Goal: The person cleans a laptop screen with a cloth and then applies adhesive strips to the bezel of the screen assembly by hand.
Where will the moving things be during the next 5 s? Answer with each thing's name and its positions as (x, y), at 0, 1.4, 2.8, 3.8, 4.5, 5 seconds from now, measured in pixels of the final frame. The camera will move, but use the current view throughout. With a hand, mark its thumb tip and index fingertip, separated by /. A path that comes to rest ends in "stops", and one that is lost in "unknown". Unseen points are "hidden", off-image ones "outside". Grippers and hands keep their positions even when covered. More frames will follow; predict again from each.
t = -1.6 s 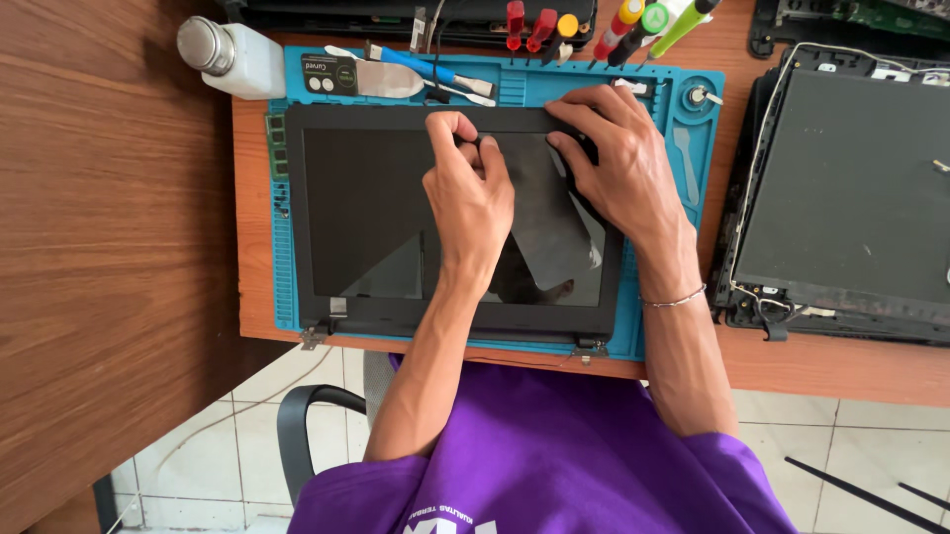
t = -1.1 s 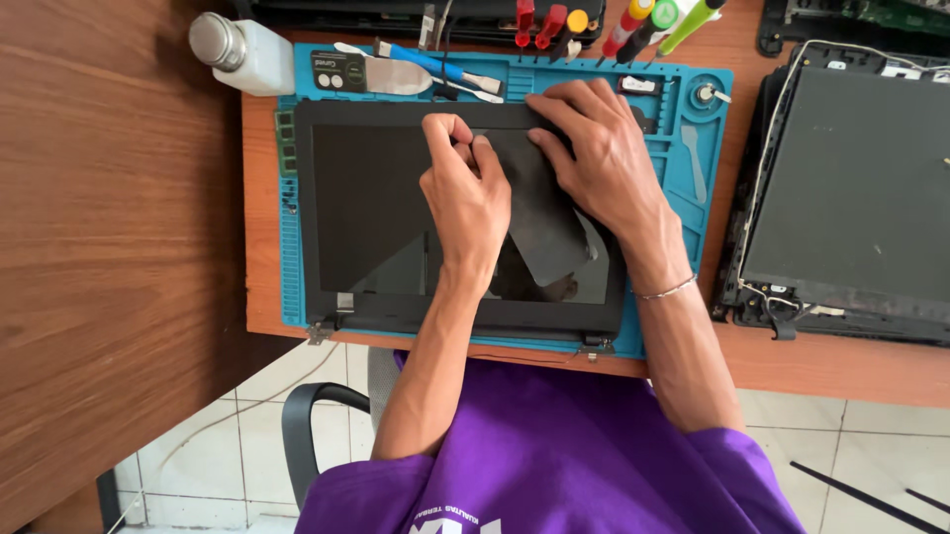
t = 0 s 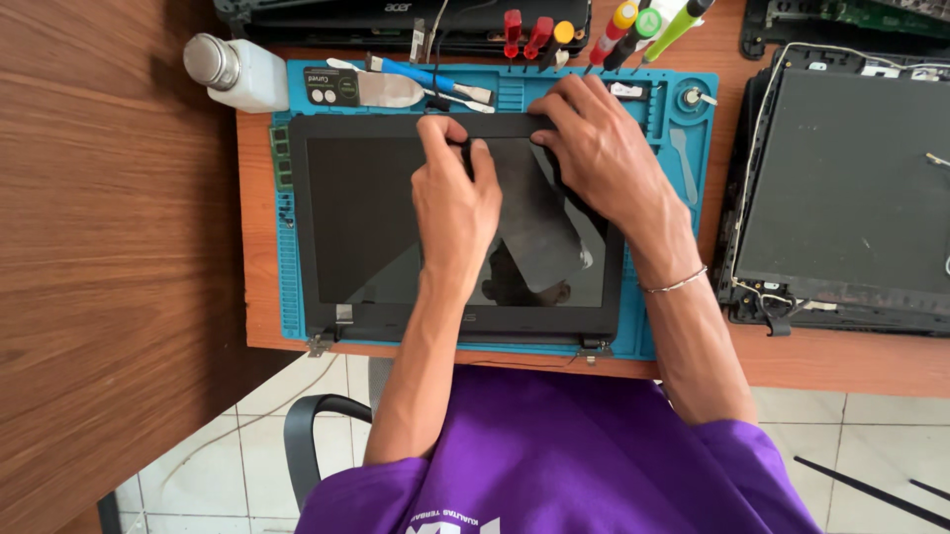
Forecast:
thin dark plastic sheet: (527, 217) (529, 210) (492, 211) (454, 208) (398, 176) (399, 177)
left hand: (478, 142)/(457, 138) (550, 221)/(520, 151) (535, 254)/(528, 197) (508, 224)/(485, 172) (462, 202)/(421, 152) (463, 186)/(409, 134)
right hand: (538, 138)/(537, 109) (571, 127)/(568, 99) (567, 124)/(564, 98) (555, 134)/(556, 101) (493, 139)/(490, 107) (502, 141)/(480, 108)

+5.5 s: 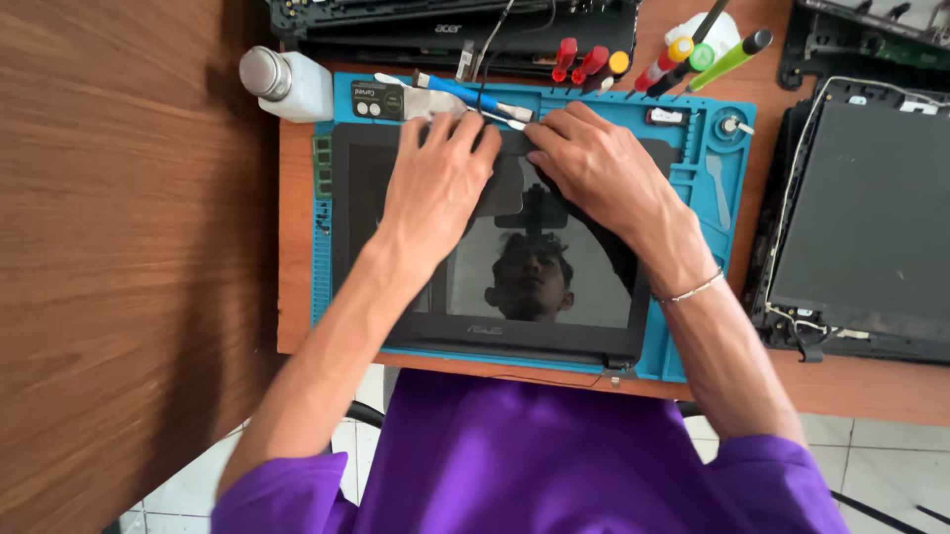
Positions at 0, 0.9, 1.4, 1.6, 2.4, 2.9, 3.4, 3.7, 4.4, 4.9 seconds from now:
thin dark plastic sheet: (448, 185) (460, 179) (462, 193) (461, 190) (475, 190) (467, 190) (474, 206) (454, 208) (456, 206) (460, 225)
left hand: (478, 169)/(488, 140) (486, 148)/(485, 137) (486, 151)/(488, 145) (492, 151)/(496, 143) (511, 147)/(518, 138) (490, 220)/(445, 160) (506, 221)/(445, 180) (509, 217)/(436, 191) (502, 203)/(445, 154) (462, 176)/(433, 160)
right hand: (535, 164)/(533, 134) (554, 161)/(544, 121) (569, 160)/(567, 128) (570, 154)/(569, 125) (579, 155)/(581, 128) (581, 154)/(580, 124) (584, 153)/(582, 126) (583, 155)/(582, 127) (562, 153)/(559, 126) (560, 153)/(558, 126)

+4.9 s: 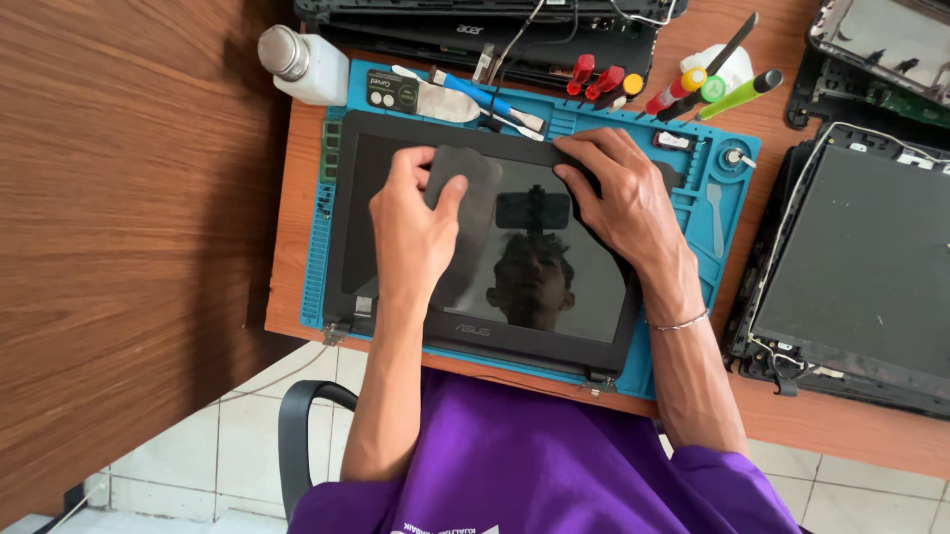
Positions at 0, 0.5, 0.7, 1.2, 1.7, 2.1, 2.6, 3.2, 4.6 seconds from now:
thin dark plastic sheet: (453, 225) (472, 233) (483, 235) (491, 237) (500, 230) (495, 231) (478, 226) (476, 222) (455, 214)
left hand: (461, 177)/(435, 158) (438, 174)/(422, 157) (451, 178)/(436, 158) (456, 173)/(443, 144) (470, 177)/(443, 155) (468, 163)/(455, 169) (446, 158)/(442, 180) (439, 148)/(441, 168) (400, 145)/(403, 161)
right hand: (560, 168)/(561, 141) (532, 163)/(530, 133) (529, 161)/(527, 132) (534, 169)/(534, 136) (525, 167)/(523, 134) (513, 162)/(513, 131) (510, 162)/(512, 132) (505, 157)/(505, 126) (506, 156)/(504, 128)

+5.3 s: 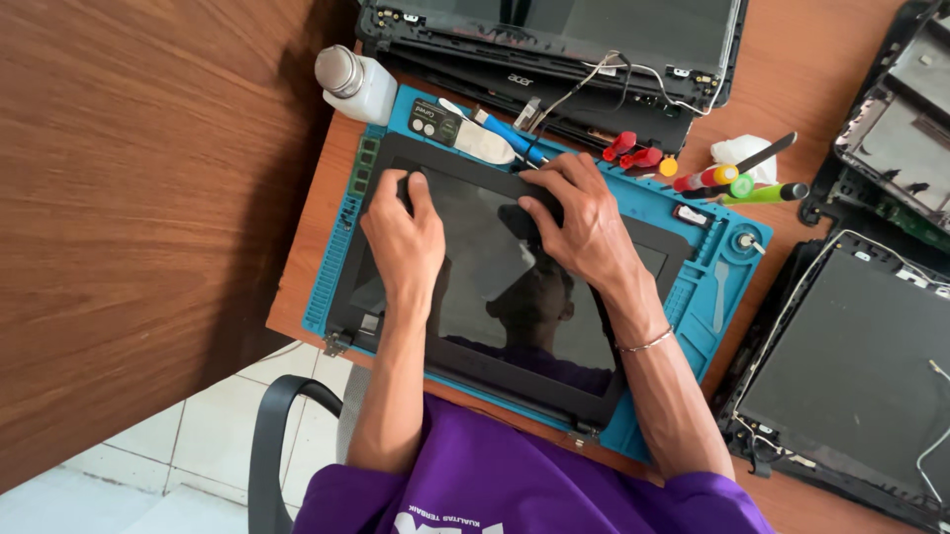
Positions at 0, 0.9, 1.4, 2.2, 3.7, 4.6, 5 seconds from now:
thin dark plastic sheet: (468, 240) (482, 257) (489, 254) (482, 247) (467, 246) (457, 257) (468, 260)
left hand: (417, 171)/(420, 182) (449, 177)/(443, 194) (442, 187)/(439, 198) (430, 176)/(428, 193) (433, 173)/(428, 185) (448, 184)/(443, 190) (452, 184)/(446, 192)

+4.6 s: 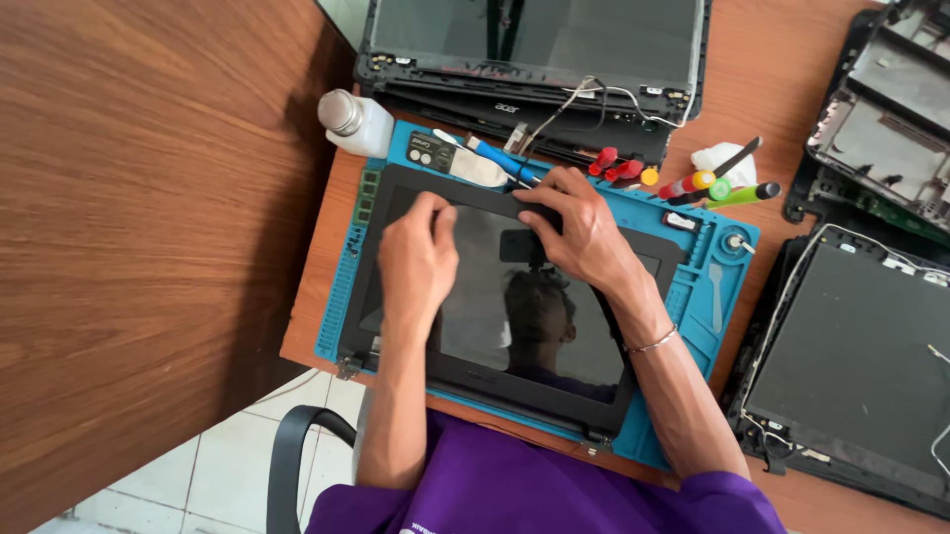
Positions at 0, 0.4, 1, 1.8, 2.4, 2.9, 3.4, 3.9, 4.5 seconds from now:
thin dark plastic sheet: (460, 274) (471, 277) (487, 274) (494, 279) (485, 276) (486, 276) (483, 277) (491, 287) (506, 286)
left hand: (447, 206)/(444, 212) (452, 206)/(446, 214) (458, 206)/(454, 218) (466, 208)/(460, 216) (463, 207)/(459, 213) (465, 205)/(459, 212) (464, 206)/(458, 211) (490, 210)/(483, 216) (477, 211)/(473, 223)
right hand: (522, 215)/(517, 191) (520, 217)/(516, 191) (521, 215)/(515, 189) (520, 223)/(515, 189) (519, 221)/(512, 187) (521, 220)/(514, 186) (522, 219)/(513, 187) (531, 208)/(514, 183) (542, 203)/(519, 184)

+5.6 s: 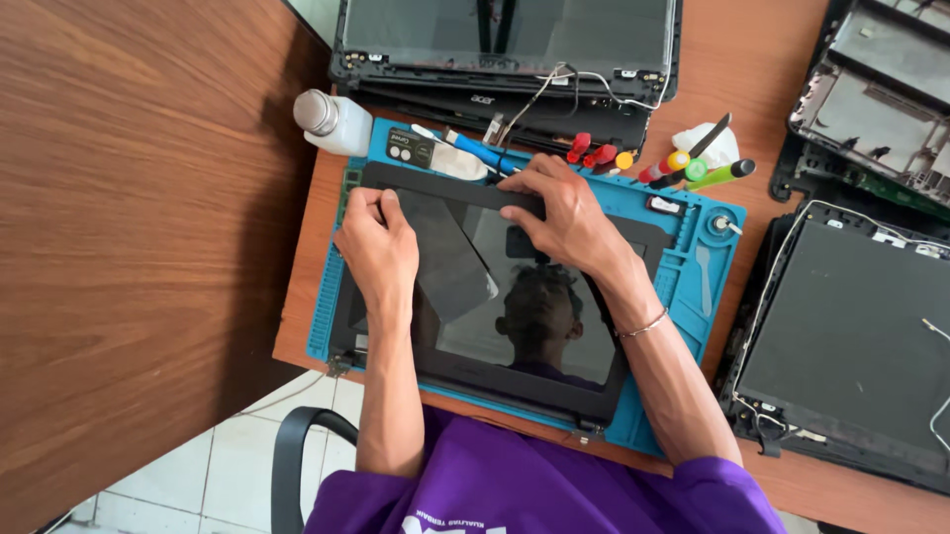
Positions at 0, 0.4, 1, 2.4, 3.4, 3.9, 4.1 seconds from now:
thin dark plastic sheet: (435, 255) (431, 254) (454, 263) (419, 258) (430, 256) stops
left hand: (388, 189)/(387, 207) (386, 188)/(385, 204) (416, 194)/(412, 208) (384, 198)/(384, 195) (395, 196)/(376, 183) stops
right hand: (506, 216)/(505, 186) (506, 217)/(505, 185) (499, 216)/(496, 187) (496, 217)/(493, 187) (481, 208)/(473, 191) (471, 197)/(466, 185) (468, 194)/(467, 184)

